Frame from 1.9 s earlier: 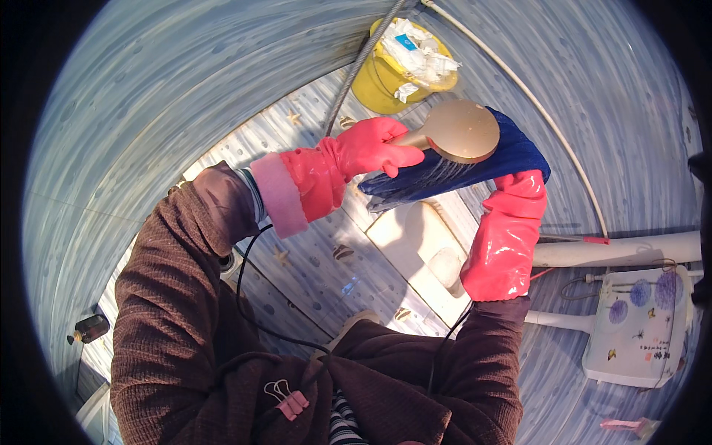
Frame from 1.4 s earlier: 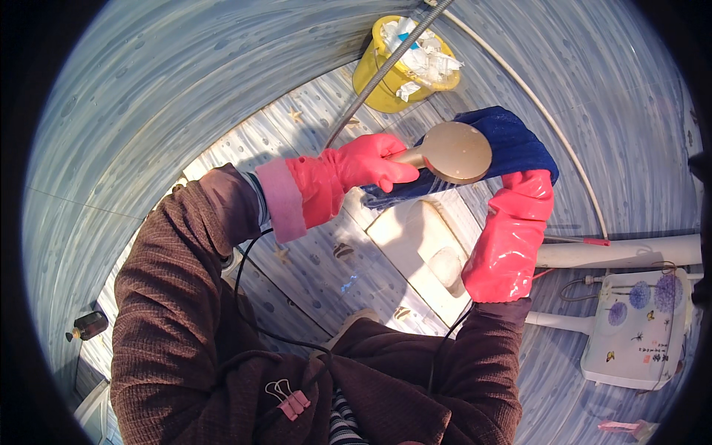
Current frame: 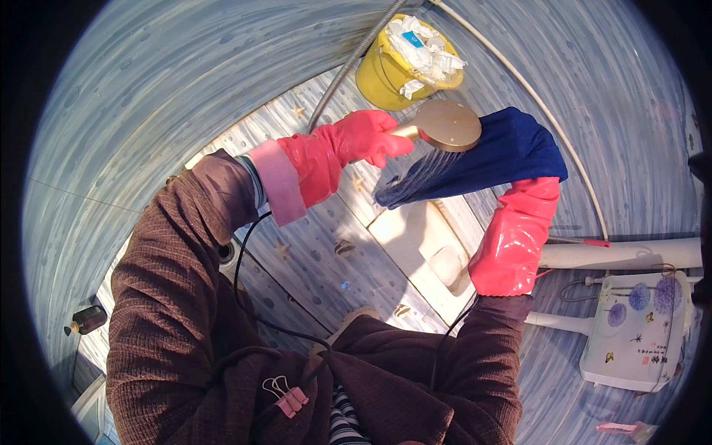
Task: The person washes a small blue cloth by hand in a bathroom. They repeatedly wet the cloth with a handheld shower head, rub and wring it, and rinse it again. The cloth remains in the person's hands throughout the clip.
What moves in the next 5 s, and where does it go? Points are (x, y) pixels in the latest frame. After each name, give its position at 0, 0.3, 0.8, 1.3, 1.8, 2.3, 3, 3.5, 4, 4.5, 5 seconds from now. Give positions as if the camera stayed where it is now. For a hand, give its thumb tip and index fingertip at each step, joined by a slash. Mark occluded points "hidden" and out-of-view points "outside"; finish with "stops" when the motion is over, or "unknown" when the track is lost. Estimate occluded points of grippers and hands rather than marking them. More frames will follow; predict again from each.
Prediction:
gold handheld shower head: (439, 127) (431, 93) (411, 44) (407, 49) (400, 58) (416, 54) (437, 89) (463, 107) (465, 105) (463, 121) (458, 133)
small dark blue cloth: (487, 158) (474, 152) (431, 149) (329, 206) (344, 192) (394, 143) (434, 155) (439, 162) (448, 164) (465, 166) (480, 169)
left hand: (412, 148)/(399, 144) (408, 119)/(395, 118) (387, 73)/(375, 78) (386, 77)/(376, 82) (378, 85)/(368, 88) (393, 81)/(381, 81) (411, 114)/(395, 113) (433, 134)/(422, 127) (434, 133)/(424, 125) (430, 146)/(421, 142) (425, 157)/(419, 153)
right hand: (481, 141)/(488, 123) (476, 135)/(481, 116) (417, 136)/(415, 115) (328, 185)/(321, 170) (310, 228)/(303, 220) (446, 129)/(437, 133) (473, 132)/(463, 127) (497, 125)/(484, 119) (519, 120)/(505, 114) (538, 116)/(523, 111) (540, 118)/(525, 111)

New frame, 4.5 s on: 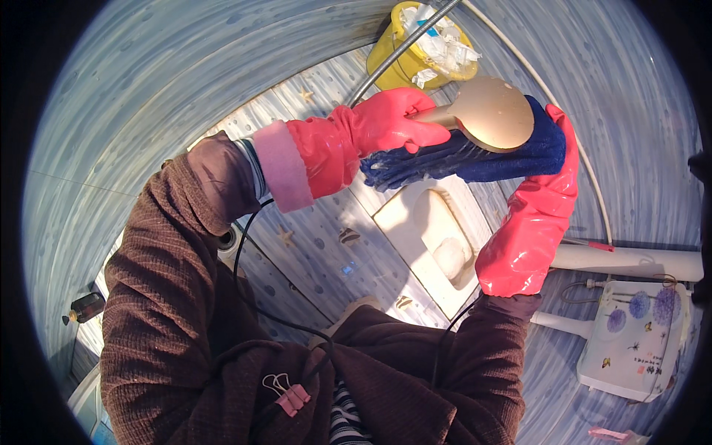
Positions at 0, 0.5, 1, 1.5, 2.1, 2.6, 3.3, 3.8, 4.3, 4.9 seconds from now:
gold handheld shower head: (481, 115) (474, 126) (467, 122) (456, 121) (449, 120) (443, 119) (432, 133) (419, 145) (428, 125) (432, 136)
small dark blue cloth: (476, 159) (491, 164) (503, 153) (503, 146) (503, 145) (503, 145) (506, 147) (514, 148) (529, 143) (538, 152)
left hand: (445, 138)/(435, 133) (439, 149)/(432, 144) (437, 153)/(426, 146) (426, 151)/(413, 144) (420, 148)/(407, 142) (415, 145)/(399, 141) (402, 153)/(387, 149) (393, 162)/(381, 160) (411, 146)/(401, 148) (412, 159)/(401, 158)
right hand: (554, 115)/(539, 108) (556, 117)/(541, 109) (573, 123)/(560, 111) (581, 123)/(568, 110) (587, 134)/(577, 111) (591, 128)/(579, 114) (604, 132)/(593, 119) (603, 139)/(604, 129) (631, 143)/(630, 134) (612, 153)/(627, 150)

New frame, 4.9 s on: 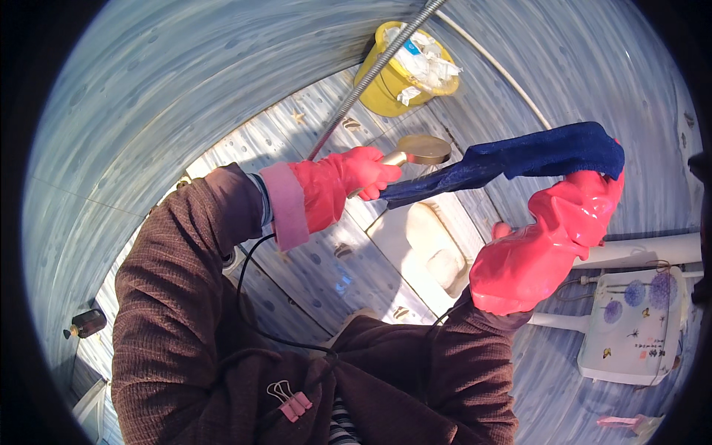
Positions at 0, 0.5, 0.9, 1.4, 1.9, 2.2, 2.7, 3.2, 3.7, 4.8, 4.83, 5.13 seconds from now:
gold handheld shower head: (417, 150) (413, 159) (415, 149) (415, 150) (416, 150) (415, 150) (407, 140) (397, 107) (379, 93) (386, 105) (390, 106) (424, 109)
small dark blue cloth: (517, 157) (522, 161) (519, 157) (514, 151) (511, 150) (507, 145) (499, 141) (480, 137) (357, 180) (373, 178) (378, 175) (445, 148)
left hand: (399, 173)/(389, 173) (395, 179)/(383, 182) (401, 171)/(396, 173) (401, 171)/(393, 174) (404, 169)/(390, 178) (403, 169)/(391, 175) (396, 159)/(383, 171) (387, 131)/(376, 135) (376, 115)/(364, 124) (378, 129)/(363, 135) (383, 130)/(368, 136) (413, 134)/(401, 139)
right hand: (586, 149)/(602, 144) (600, 150)/(608, 147) (586, 161)/(596, 141) (553, 190)/(550, 144) (549, 151)/(555, 115) (565, 135)/(575, 113) (572, 124)/(583, 113) (559, 103)/(564, 100) (398, 161)/(403, 162) (411, 148)/(402, 153) (422, 143)/(411, 149) (463, 134)/(458, 129)

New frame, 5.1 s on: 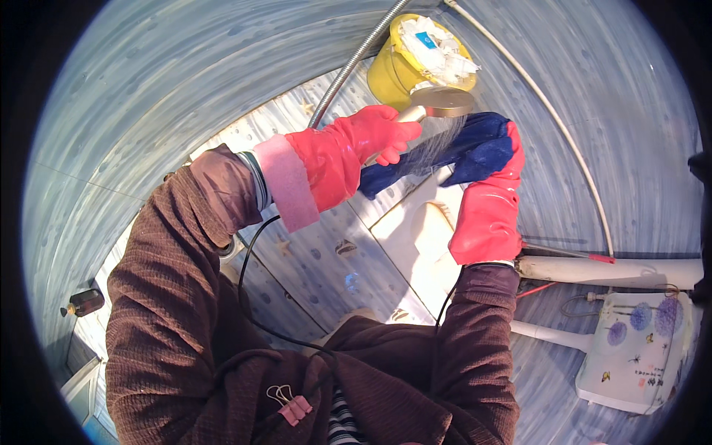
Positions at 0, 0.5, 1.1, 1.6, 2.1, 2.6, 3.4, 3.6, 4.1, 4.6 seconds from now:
gold handheld shower head: (435, 103) (439, 83) (442, 102) (438, 110) (427, 106) (419, 103) (397, 131) (374, 138) (344, 143) (359, 116)
small dark blue cloth: (456, 147) (470, 136) (472, 136) (485, 136) (482, 129) (473, 122) (478, 130) (478, 132) (476, 130) (482, 158)
left hand: (421, 129)/(409, 134) (428, 116)/(416, 124) (427, 132)/(413, 139) (421, 143)/(413, 143) (413, 139)/(401, 148) (408, 134)/(396, 143) (381, 150)/(372, 145) (357, 153)/(354, 145) (344, 157)/(356, 124) (409, 165)/(427, 138)
right hand: (476, 133)/(471, 127) (514, 109)/(490, 112) (494, 102)/(483, 105) (497, 116)/(502, 120) (503, 105)/(508, 103) (488, 97)/(493, 95) (492, 109)/(495, 107) (490, 111)/(490, 107) (495, 112)/(488, 107) (537, 137)/(513, 132)

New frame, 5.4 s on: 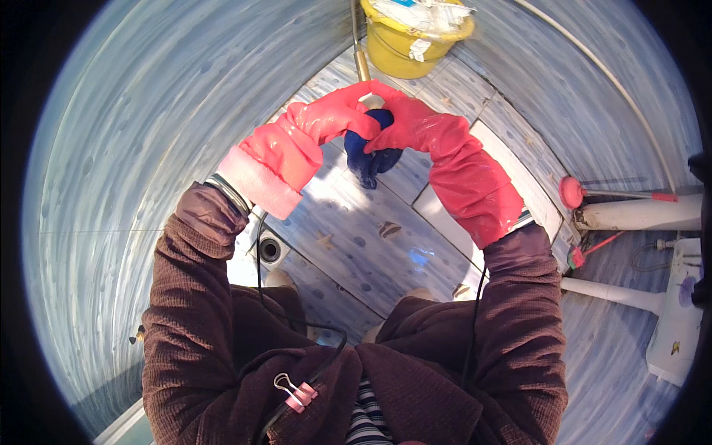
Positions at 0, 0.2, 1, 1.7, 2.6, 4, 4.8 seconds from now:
small dark blue cloth: (370, 150) (374, 154) (442, 155) (422, 155) (435, 162) (455, 176) (451, 212)
left hand: (375, 132)/(395, 105) (356, 122)/(362, 117) (424, 128)/(435, 130) (406, 126)/(410, 130) (443, 144)/(448, 151) (472, 177)/(471, 189) (471, 219)/(459, 227)
right hand: (369, 148)/(363, 99) (380, 145)/(361, 110) (467, 162)/(460, 156) (457, 165)/(460, 148) (426, 223)/(415, 216) (474, 144)/(469, 138) (444, 172)/(444, 169)

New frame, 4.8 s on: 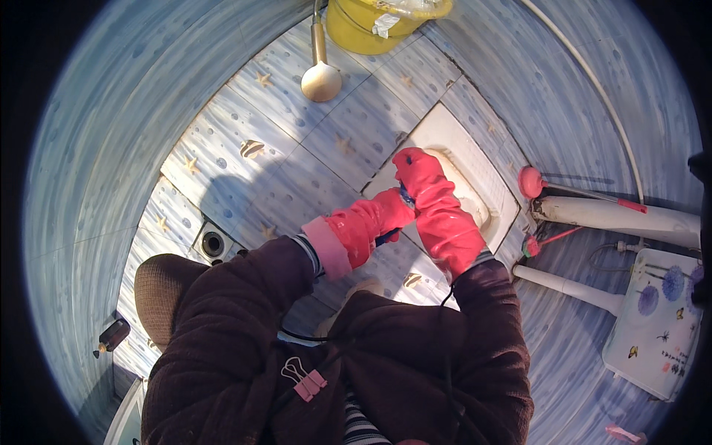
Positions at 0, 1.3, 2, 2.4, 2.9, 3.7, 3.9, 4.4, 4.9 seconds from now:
gold handheld shower head: (322, 75) (322, 75) (322, 75) (322, 75) (322, 75) (340, 20) (320, 8) (323, 32) (338, 40)
small dark blue cloth: (403, 202) (375, 225) (376, 118) (418, 129) (433, 200) (371, 161) (343, 119) (315, 122) (315, 122)
left hand: (425, 213)/(411, 219) (414, 198)/(406, 194) (356, 93)/(364, 94) (314, 85)/(305, 78) (312, 65)/(328, 55) (321, 42)/(299, 50) (302, 29)/(283, 39) (306, 50)/(284, 54) (311, 50)/(306, 34)
right hand: (398, 160)/(398, 155) (374, 158)/(378, 153) (378, 149)/(386, 102) (467, 97)/(456, 92) (479, 181)/(463, 174) (389, 115)/(385, 127) (363, 66)/(351, 96) (385, 132)/(390, 139) (381, 131)/(387, 113)

